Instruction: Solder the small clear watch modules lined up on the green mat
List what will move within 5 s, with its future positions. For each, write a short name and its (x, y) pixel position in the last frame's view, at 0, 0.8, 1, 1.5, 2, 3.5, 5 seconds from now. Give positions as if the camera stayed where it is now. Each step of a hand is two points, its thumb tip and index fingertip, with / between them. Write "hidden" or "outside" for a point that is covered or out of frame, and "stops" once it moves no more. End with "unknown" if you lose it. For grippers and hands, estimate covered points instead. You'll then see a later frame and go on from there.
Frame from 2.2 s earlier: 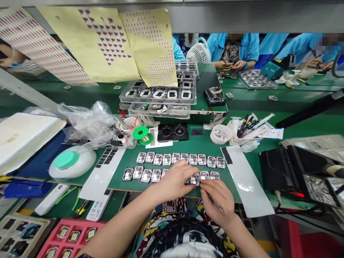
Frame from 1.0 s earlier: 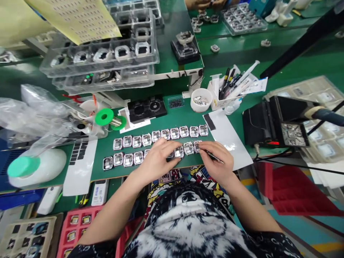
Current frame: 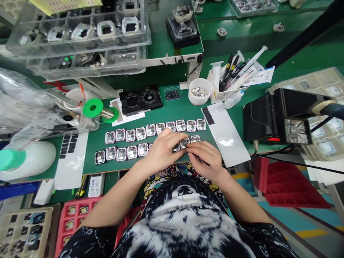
metal tweezers: (199, 158) (197, 163) (197, 161) (200, 162) (200, 162) (204, 162) (210, 160)
left hand: (184, 148)/(189, 137) (184, 147)/(190, 137) (184, 148)/(189, 138) (184, 148)/(190, 138) (184, 148)/(189, 138) (185, 149)/(189, 139) (196, 147)/(203, 135)
right hand: (192, 154)/(186, 151) (192, 158)/(184, 153) (192, 157)/(185, 151) (192, 156)/(188, 151) (193, 156)/(188, 151) (197, 155)/(191, 151) (203, 154)/(200, 149)

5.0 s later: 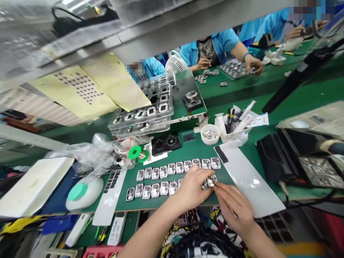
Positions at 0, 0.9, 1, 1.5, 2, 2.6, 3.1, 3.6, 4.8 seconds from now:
metal tweezers: (228, 204) (228, 205) (229, 206) (234, 209) (227, 207) (227, 208) (245, 217) (223, 232) (194, 216)
left hand: (211, 188)/(217, 175) (211, 188)/(217, 176) (212, 188)/(217, 176) (212, 188)/(216, 175) (211, 186)/(216, 175) (211, 186)/(216, 176) (214, 189)/(218, 177) (207, 228)/(216, 216) (201, 226)/(204, 229)
right hand: (221, 197)/(215, 190) (221, 198)/(215, 192) (221, 197)/(216, 192) (222, 197)/(218, 194) (218, 199)/(214, 193) (219, 197)/(215, 190) (235, 210)/(231, 204) (214, 226)/(213, 224) unknown

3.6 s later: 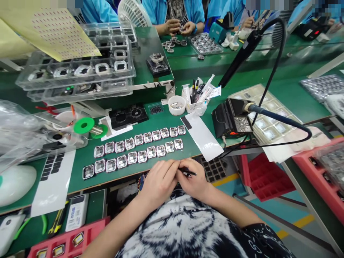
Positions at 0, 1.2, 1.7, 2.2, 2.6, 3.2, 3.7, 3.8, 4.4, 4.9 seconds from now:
metal tweezers: (186, 171) (163, 168) (166, 169) (149, 148) (155, 130) (167, 131) (163, 127) (166, 127) (170, 130) (170, 132)
blue-handled soldering iron: (266, 113) hidden (274, 113) (225, 152) (197, 149) (201, 140) (201, 139) (201, 139) (195, 137) (193, 136)
left hand: (174, 174)/(181, 163) (169, 172)/(172, 175) (173, 173)/(176, 173) (160, 149)/(164, 147) (165, 134)/(168, 130) (173, 133)/(177, 128) (172, 129)/(176, 125) (174, 130)/(178, 125) (177, 130)/(181, 125) (176, 132)/(181, 126)

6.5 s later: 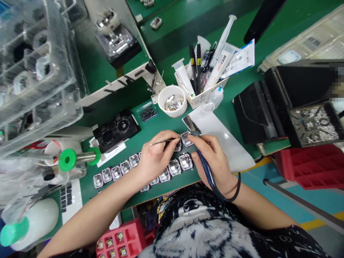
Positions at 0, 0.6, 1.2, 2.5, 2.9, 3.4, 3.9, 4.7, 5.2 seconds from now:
metal tweezers: (163, 142) (167, 144) (168, 145) (163, 144) (167, 145) (168, 145) (168, 143) (159, 144) (152, 154)
blue-handled soldering iron: (203, 159) (218, 175) (215, 172) (220, 170) (219, 169) (219, 169) (218, 169) (222, 170) (212, 175)
left hand: (177, 140)/(180, 137) (178, 143)/(182, 138) (178, 143)/(182, 139) (178, 144)/(181, 138) (180, 143)/(183, 138) (180, 142)/(183, 138) (180, 142)/(183, 138) (174, 142)/(177, 136) (166, 151)/(169, 146)
right hand: (193, 153)/(189, 137) (201, 164)/(196, 156) (199, 162)/(193, 155) (203, 159)/(197, 153) (203, 159)/(197, 152) (202, 159)/(197, 152) (202, 160)/(195, 154) (206, 161)/(200, 154) (196, 164)/(188, 154)

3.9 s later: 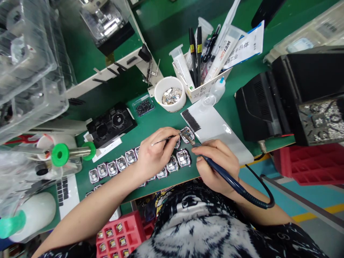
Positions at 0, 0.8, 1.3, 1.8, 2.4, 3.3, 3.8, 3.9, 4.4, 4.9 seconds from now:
metal tweezers: (165, 140) (154, 141) (147, 151) (153, 152) (155, 150) (150, 149) (152, 151) (152, 150) (154, 153) (153, 154)
blue-handled soldering iron: (217, 168) (221, 169) (210, 174) (202, 171) stops
left hand: (177, 139)/(180, 134) (171, 139)/(174, 132) (163, 148)/(165, 143) (166, 148)/(168, 143) (166, 146)/(168, 142) (164, 145)/(167, 140) (166, 147)/(168, 142) stops
right hand: (200, 158)/(193, 151) (204, 159)/(198, 152) (193, 162)/(185, 152) (190, 164)/(182, 156) stops

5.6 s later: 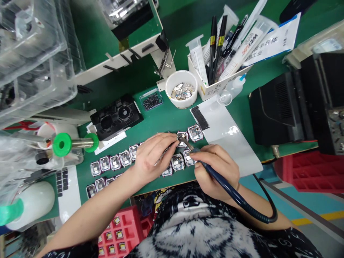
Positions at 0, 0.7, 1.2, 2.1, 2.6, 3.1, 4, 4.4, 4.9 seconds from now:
metal tweezers: (166, 152) (166, 152) (167, 152) (152, 155) (138, 155) (143, 153) (144, 153) stops
blue-handled soldering iron: (214, 175) (213, 174) (212, 174) (218, 174) (201, 182) (193, 178) stops
left hand: (176, 146)/(180, 141) (174, 146)/(180, 141) (174, 147)/(180, 142) (167, 149)/(170, 144) (154, 151)/(155, 146) (156, 148)/(157, 144) (158, 147)/(159, 144) stops
right hand: (198, 164)/(192, 156) (198, 163)/(191, 156) (196, 162)/(188, 155) (199, 161)/(193, 154) (186, 169)/(177, 163) (179, 167)/(170, 161) (179, 167)/(170, 161) (179, 167)/(170, 161) (178, 166)/(167, 160)

